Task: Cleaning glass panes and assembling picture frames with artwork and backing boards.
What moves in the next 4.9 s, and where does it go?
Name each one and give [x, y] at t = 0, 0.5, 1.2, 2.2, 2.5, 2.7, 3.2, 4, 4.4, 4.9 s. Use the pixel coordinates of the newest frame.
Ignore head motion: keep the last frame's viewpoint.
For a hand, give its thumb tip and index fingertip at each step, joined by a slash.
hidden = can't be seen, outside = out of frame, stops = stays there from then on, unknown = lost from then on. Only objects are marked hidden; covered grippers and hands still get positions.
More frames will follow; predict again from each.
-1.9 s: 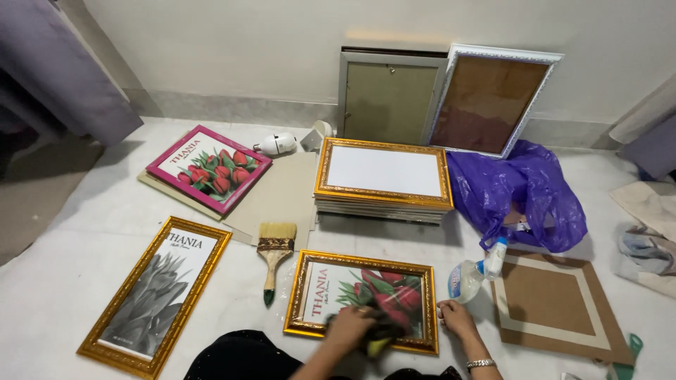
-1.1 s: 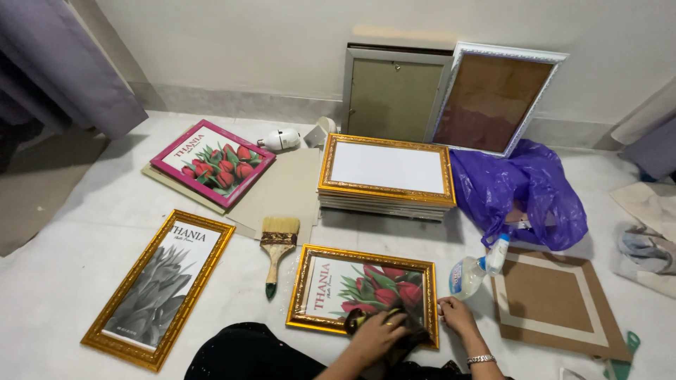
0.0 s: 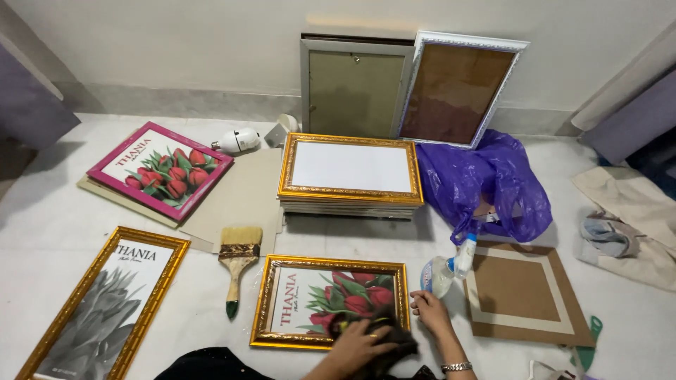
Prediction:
dark gray and yellow cleaning cloth: [378, 339] [384, 332] [399, 331] [344, 272] [362, 274] [300, 266] [282, 319] [280, 321] [283, 274] [298, 317]
left hand: [379, 349]/[398, 341] [387, 346]/[405, 341] [405, 348]/[413, 338] [346, 257]/[338, 250] [361, 271]/[367, 258] [295, 270]/[298, 250] [273, 332]/[272, 304] [279, 333]/[276, 309] [291, 274]/[282, 251] [311, 318]/[301, 295]

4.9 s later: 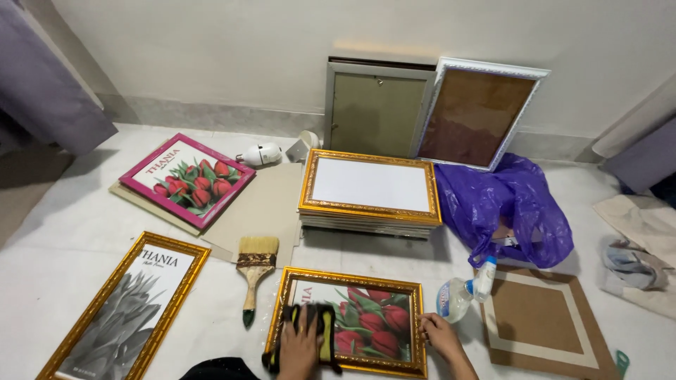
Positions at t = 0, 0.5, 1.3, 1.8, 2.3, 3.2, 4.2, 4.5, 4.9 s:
dark gray and yellow cleaning cloth: [309, 334] [340, 340] [382, 345] [402, 347] [289, 335] [387, 346] [380, 332] [310, 318] [308, 298]
left hand: [323, 336]/[313, 311] [353, 351]/[350, 335] [388, 358]/[401, 350] [427, 361]/[431, 343] [287, 348]/[298, 334] [339, 339]/[345, 328] [286, 318]/[271, 305] [282, 311]/[281, 305] [281, 311]/[273, 312]
right hand: [424, 320]/[416, 318] [424, 322]/[416, 321] [423, 322]/[415, 321] [438, 317]/[428, 313] [432, 321]/[425, 319] [377, 345]/[407, 331] [351, 332]/[366, 330] [304, 337]/[297, 316] [285, 325]/[288, 297]

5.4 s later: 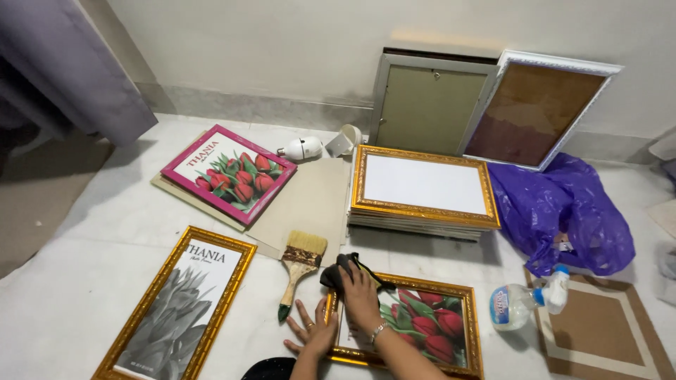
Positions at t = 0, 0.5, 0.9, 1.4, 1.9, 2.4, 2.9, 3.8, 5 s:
gold picture frame with red tulip print: [401, 321] [401, 321] [401, 321] [401, 321] [401, 321] [401, 321] [401, 321] [401, 327] [405, 336]
dark gray and yellow cleaning cloth: [349, 275] [459, 292] [351, 290] [444, 317] [413, 321] [355, 329] [467, 354] [372, 319] [431, 339]
left hand: [334, 312]/[321, 299] [334, 311]/[319, 297] [329, 310]/[318, 308] [326, 305]/[322, 300] [325, 305]/[320, 300] [326, 304]/[322, 299] [323, 303]/[319, 299] [323, 305]/[319, 302] [322, 319]/[337, 323]
right hand: [347, 289]/[342, 265] [451, 302]/[460, 289] [334, 312]/[331, 289] [415, 319]/[432, 301] [398, 341]/[394, 320] [333, 353]/[336, 328] [471, 378]/[463, 356] [368, 340]/[357, 321] [418, 354]/[423, 335]

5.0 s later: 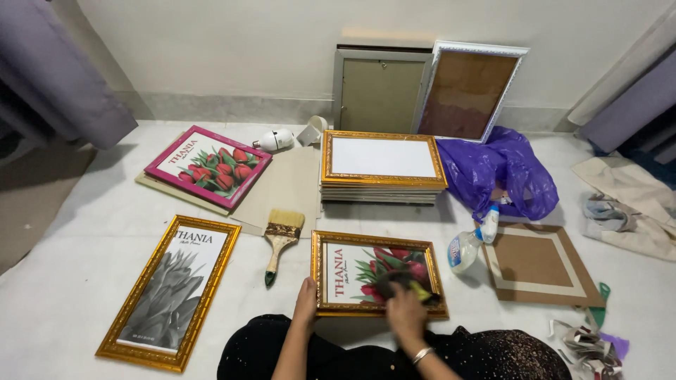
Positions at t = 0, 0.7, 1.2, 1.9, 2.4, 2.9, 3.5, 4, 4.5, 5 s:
gold picture frame with red tulip print: [377, 274] [367, 276] [369, 275] [369, 276] [369, 280] [368, 278] [363, 275] [370, 279] stops
dark gray and yellow cleaning cloth: [402, 285] [417, 286] [338, 234] [330, 273] [371, 293] [436, 312] [421, 249] [319, 238] [409, 296] [359, 299]
left hand: [308, 277]/[322, 282] [298, 283]/[311, 287] [305, 289]/[316, 298] [300, 286]/[312, 286] [298, 286]/[309, 289] [298, 281]/[308, 286] [300, 282]/[310, 291] stops
right hand: [393, 299]/[396, 283] [400, 285]/[410, 279] [334, 248]/[334, 231] [315, 297]/[318, 278] [354, 306]/[357, 292] [418, 308]/[433, 300] [405, 248]/[412, 237] [304, 260]/[299, 247] [387, 305]/[393, 291] [347, 324]/[343, 301]

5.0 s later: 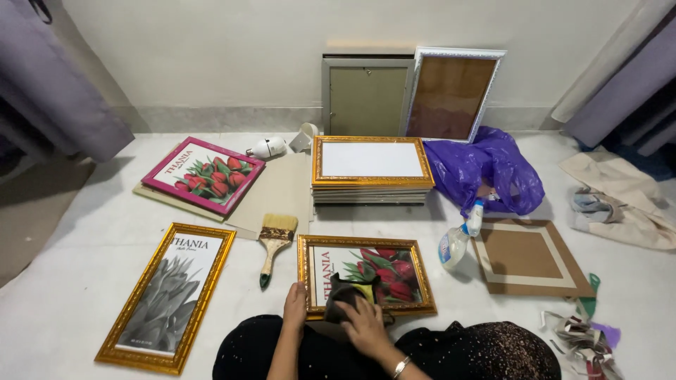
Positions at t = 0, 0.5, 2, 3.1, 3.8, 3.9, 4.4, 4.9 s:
gold picture frame with red tulip print: [363, 275] [359, 275] [369, 279] [377, 269] [379, 278] [379, 281] [370, 272] [369, 279]
dark gray and yellow cleaning cloth: [353, 298] [449, 295] [472, 294] stops
left hand: [299, 283]/[309, 292] [287, 285]/[301, 286] [293, 288]/[287, 279] [298, 274]/[304, 271] [287, 275]/[301, 274] [289, 278]/[301, 272] [298, 288]/[299, 277] [312, 297]/[296, 287]
right hand: [344, 323]/[339, 301] [452, 291]/[454, 268] [441, 274]/[441, 273] [436, 282]/[437, 272] [459, 263]/[446, 268] [455, 272]/[447, 277] [439, 286]/[437, 275] [434, 297]/[435, 280]

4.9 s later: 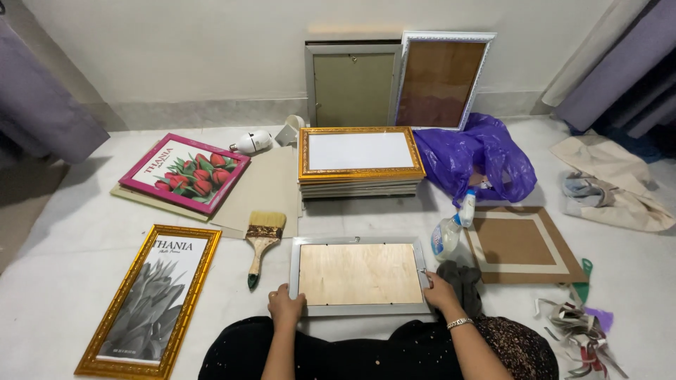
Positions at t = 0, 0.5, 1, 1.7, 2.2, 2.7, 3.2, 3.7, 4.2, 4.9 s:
wide paintbrush with wooden handle: [262, 239] [265, 241] [264, 244] [376, 291] [386, 261] [309, 261] [405, 252] [275, 245] [303, 231] [365, 246]
left hand: [302, 296]/[285, 286] [262, 273]/[260, 275] [257, 256]/[251, 259] [355, 286]/[357, 283] [385, 258]/[384, 257] [298, 251]/[298, 248] [389, 240]/[390, 239] [276, 234]/[273, 233] [301, 224]/[299, 217] [354, 218]/[349, 214]
right hand: [425, 290]/[426, 273] [421, 294]/[425, 281] [421, 289]/[426, 280] [432, 280]/[429, 280] [429, 273]/[429, 280] [424, 281]/[427, 284] [421, 283]/[425, 284] stops

